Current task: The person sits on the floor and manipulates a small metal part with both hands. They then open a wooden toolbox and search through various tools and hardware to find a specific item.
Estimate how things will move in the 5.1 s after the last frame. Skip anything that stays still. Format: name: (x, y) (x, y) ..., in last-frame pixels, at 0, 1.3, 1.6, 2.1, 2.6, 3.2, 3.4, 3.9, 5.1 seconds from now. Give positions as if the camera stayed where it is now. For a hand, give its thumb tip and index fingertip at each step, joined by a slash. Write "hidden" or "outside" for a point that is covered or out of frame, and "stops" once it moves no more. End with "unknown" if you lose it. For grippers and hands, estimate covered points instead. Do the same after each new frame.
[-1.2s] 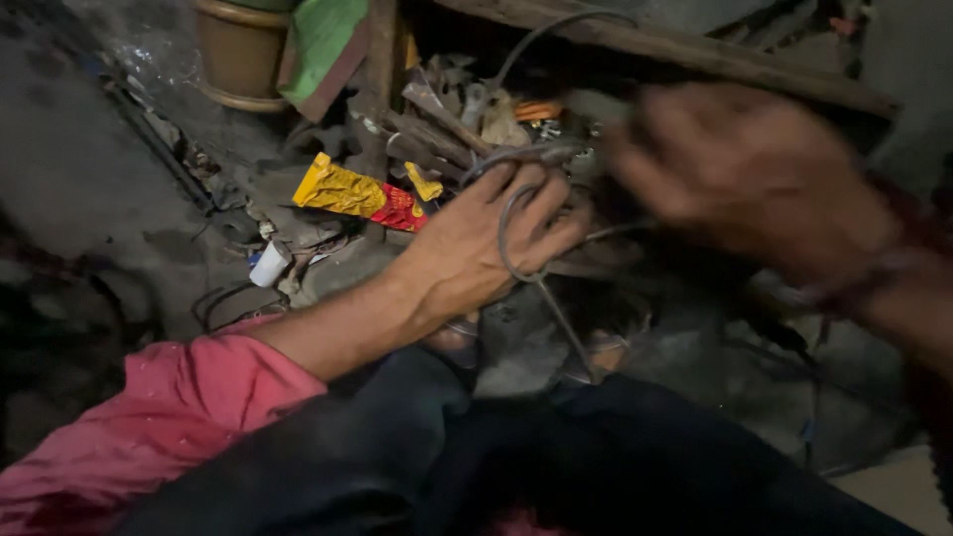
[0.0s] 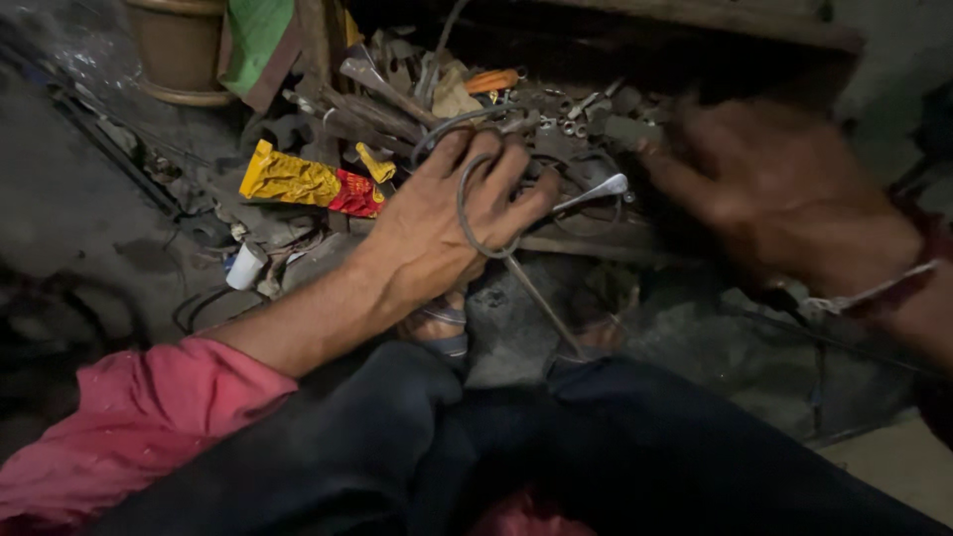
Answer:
bunch of grey cable and looped metal rod: (476, 186) (468, 197) (469, 194) (473, 197) (465, 214) (475, 214) (475, 205) (476, 207) (481, 223)
flat grey metal tool: (633, 134) (536, 90) (681, 100) (657, 88) (415, 64) (480, 70) (660, 103) (568, 96) hidden
left hand: (499, 212)/(546, 171) (503, 222)/(522, 162) (505, 217)/(526, 159) (505, 212)/(534, 167) (512, 238)/(516, 196) (512, 246)/(516, 197) (512, 224)/(527, 180) (512, 239)/(525, 188) (504, 268)/(531, 218)
right hand: (731, 192)/(673, 144) (603, 128)/(563, 93) (734, 172)/(706, 108) (714, 153)/(670, 86) (484, 102)/(435, 66) (555, 134)/(518, 83) (716, 237)/(655, 131) (635, 148)/(578, 104) (524, 135)/(526, 95)

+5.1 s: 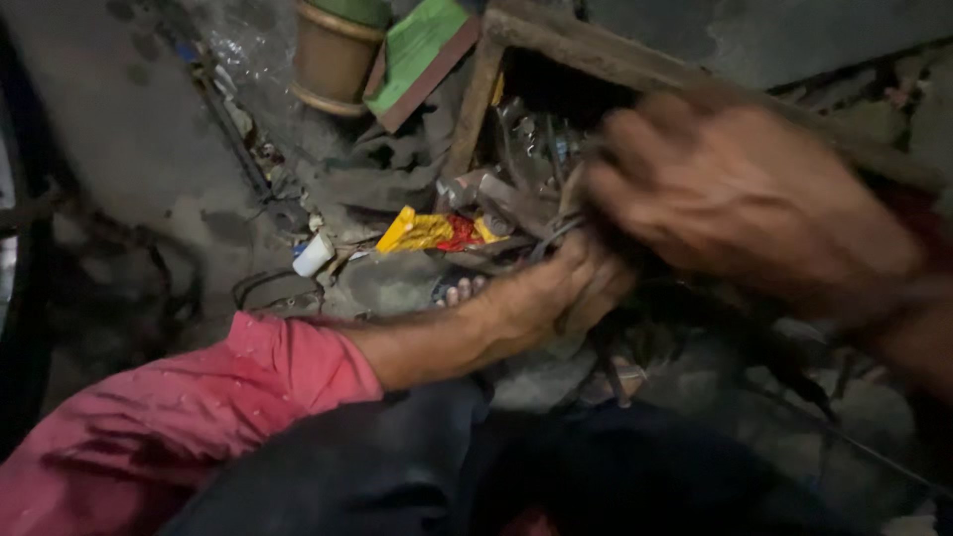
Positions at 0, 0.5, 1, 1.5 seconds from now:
flat grey metal tool: hidden (562, 131) (722, 186) hidden
left hand: (579, 307)/(615, 267) (583, 300)/(616, 261) (609, 292)/(646, 261) (599, 297)/(619, 260)
right hand: (649, 198)/(657, 162) (635, 185)/(591, 136) (777, 239)/(726, 180) (735, 223)/(674, 176)

